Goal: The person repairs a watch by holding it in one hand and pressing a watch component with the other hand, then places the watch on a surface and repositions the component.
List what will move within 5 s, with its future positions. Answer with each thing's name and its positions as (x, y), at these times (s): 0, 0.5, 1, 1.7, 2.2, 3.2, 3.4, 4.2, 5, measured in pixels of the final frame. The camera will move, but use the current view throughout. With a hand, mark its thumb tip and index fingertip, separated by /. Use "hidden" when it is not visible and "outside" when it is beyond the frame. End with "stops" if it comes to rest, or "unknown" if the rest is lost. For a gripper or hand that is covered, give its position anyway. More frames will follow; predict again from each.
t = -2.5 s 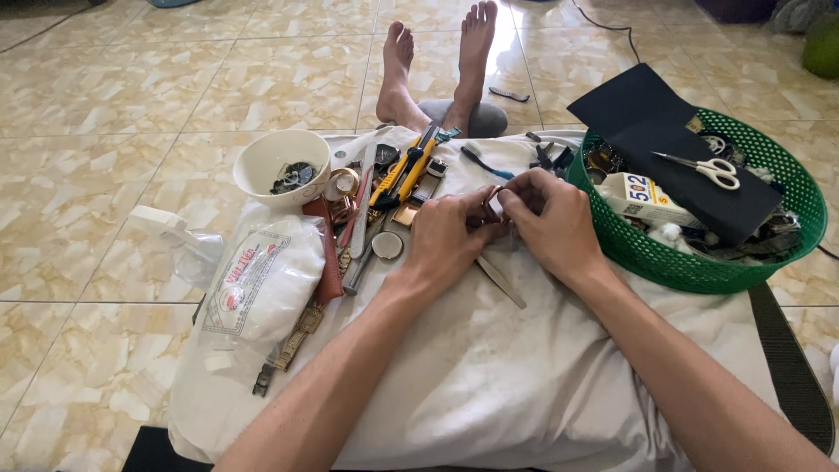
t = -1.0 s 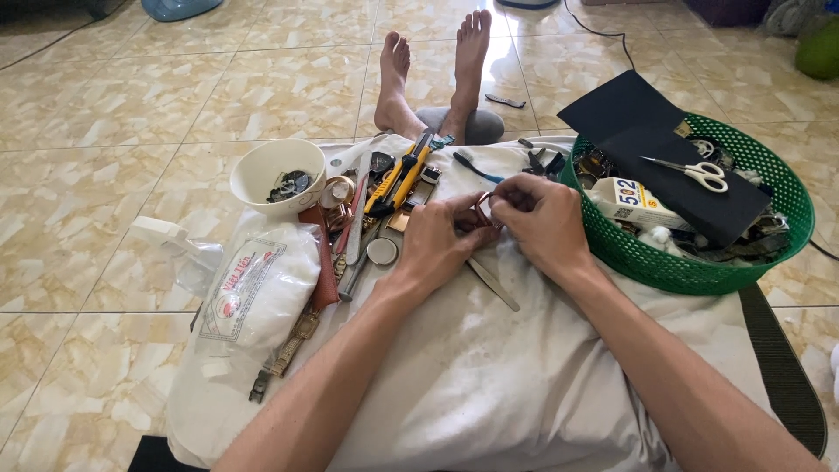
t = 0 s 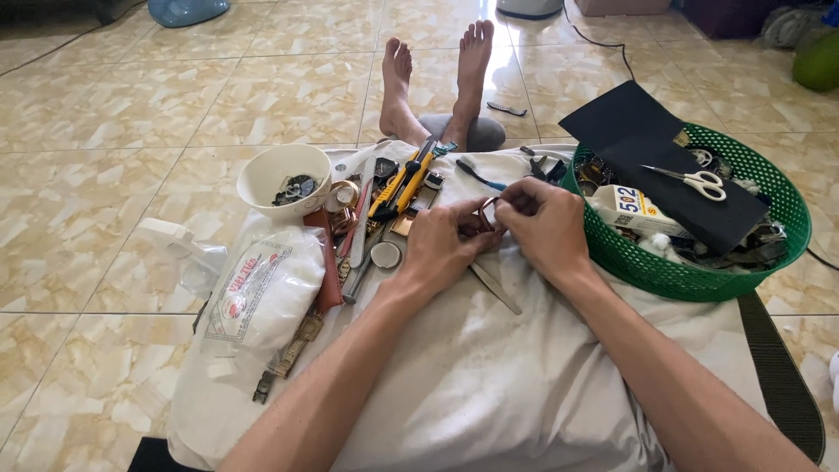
left hand: (495, 243)/(491, 202) (498, 244)/(492, 204) (497, 241)/(493, 202) (491, 242)/(491, 204) (495, 242)/(491, 201) (492, 242)/(491, 203) (494, 241)/(493, 200) (489, 231)/(483, 186) (491, 232)/(486, 195)

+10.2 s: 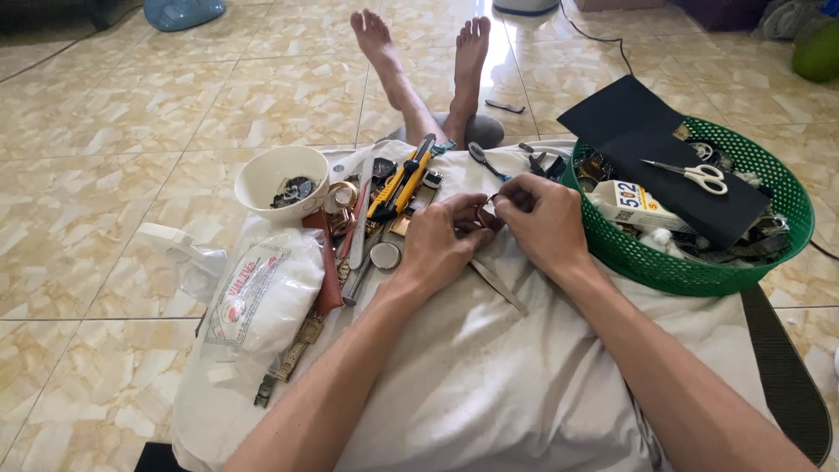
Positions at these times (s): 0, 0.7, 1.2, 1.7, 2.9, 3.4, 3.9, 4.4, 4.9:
rose-gold rectangular watch case: (488, 215) (491, 213) (493, 213) (487, 213) (486, 202) (485, 204) (484, 203) (477, 197) (472, 222)
small black strip: hidden hidden hidden hidden hidden hidden hidden (489, 215) (512, 207)
left hand: (488, 240)/(486, 200) (490, 238)/(487, 199) (493, 240)/(490, 199) (490, 239)/(489, 200) (493, 218)/(485, 192) (483, 219)/(480, 203) (485, 225)/(481, 210) (479, 206)/(470, 193) (474, 186)/(476, 209)
right hand: (502, 202)/(500, 198) (504, 203)/(504, 200) (506, 201)/(507, 199) (499, 208)/(499, 200) (503, 200)/(501, 196) (509, 201)/(502, 198) (503, 201)/(496, 199) (509, 191)/(507, 188) (530, 177)/(524, 160)

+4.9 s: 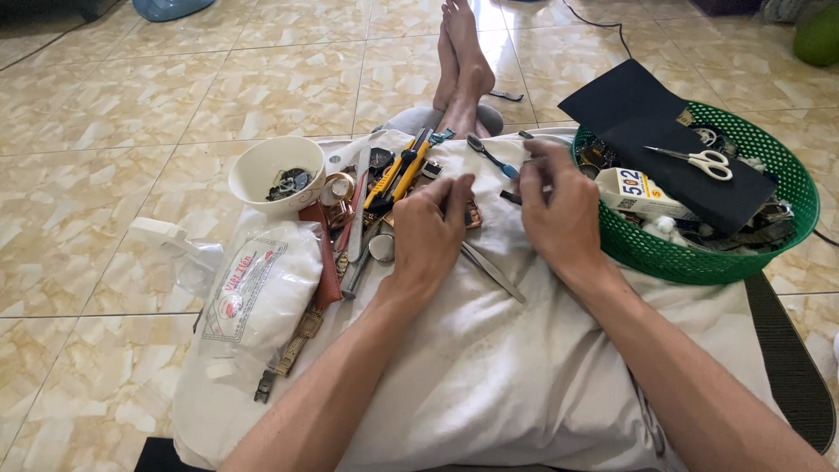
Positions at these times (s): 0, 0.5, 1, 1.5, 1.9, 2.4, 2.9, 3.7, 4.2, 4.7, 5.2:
rose-gold rectangular watch case: (471, 214) (469, 213) (466, 213) (464, 214) (493, 195) (494, 193) (482, 187) (486, 186) (479, 182) (475, 183) (474, 187)
small black strip: (511, 198) (521, 199) (515, 199) (510, 188) (506, 181) (523, 181) (518, 181) (516, 178) (517, 181) (505, 191) (495, 196)
left hand: (472, 177)/(475, 200) (506, 199)/(503, 192) (494, 191)/(500, 197) (476, 228)/(462, 175) (510, 207)/(482, 160) (511, 224)/(497, 173) (505, 200)/(490, 171) (510, 202)/(479, 186) (503, 193)/(470, 180) (499, 195)/(465, 176) (501, 210)/(470, 171)
right hand: (529, 167)/(523, 150) (495, 201)/(512, 154) (539, 184)/(533, 169) (525, 191)/(524, 189) (517, 189)/(515, 176) (510, 188)/(513, 176) (509, 185)/(514, 175) (514, 174)/(513, 176) (510, 176)/(508, 185) (508, 186)/(510, 205) (508, 190)/(507, 199)

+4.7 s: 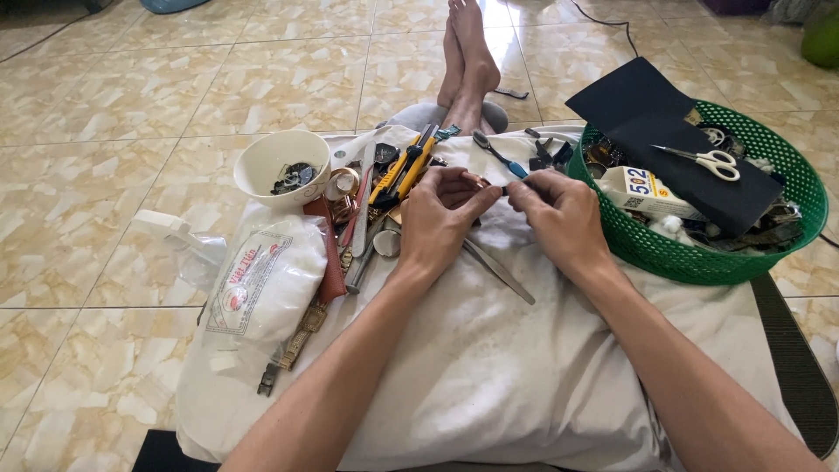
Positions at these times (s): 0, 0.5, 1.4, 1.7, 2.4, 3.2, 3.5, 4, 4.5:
rose-gold rectangular watch case: (478, 182) (478, 186) (483, 195) (488, 196) (493, 198) (483, 200) (489, 192) stops
small black strip: (509, 190) (499, 195) (499, 195) (497, 205) (507, 184) (502, 190) (508, 187) (517, 180) (501, 187)
left hand: (502, 194)/(468, 175) (504, 209)/(474, 170) (492, 221)/(490, 170) (494, 223)/(493, 172) (500, 222)/(497, 179) (496, 209)/(495, 189) (492, 201)/(505, 176) (500, 213)/(495, 194) (497, 205)/(495, 191)
right hand: (512, 185)/(513, 205) (511, 189)/(511, 199) (513, 188)/(508, 198) (509, 192)/(503, 206) (521, 181)/(512, 194) (517, 184)/(509, 198) (517, 178)/(510, 181) (520, 174)/(511, 177) (519, 179)/(502, 181)

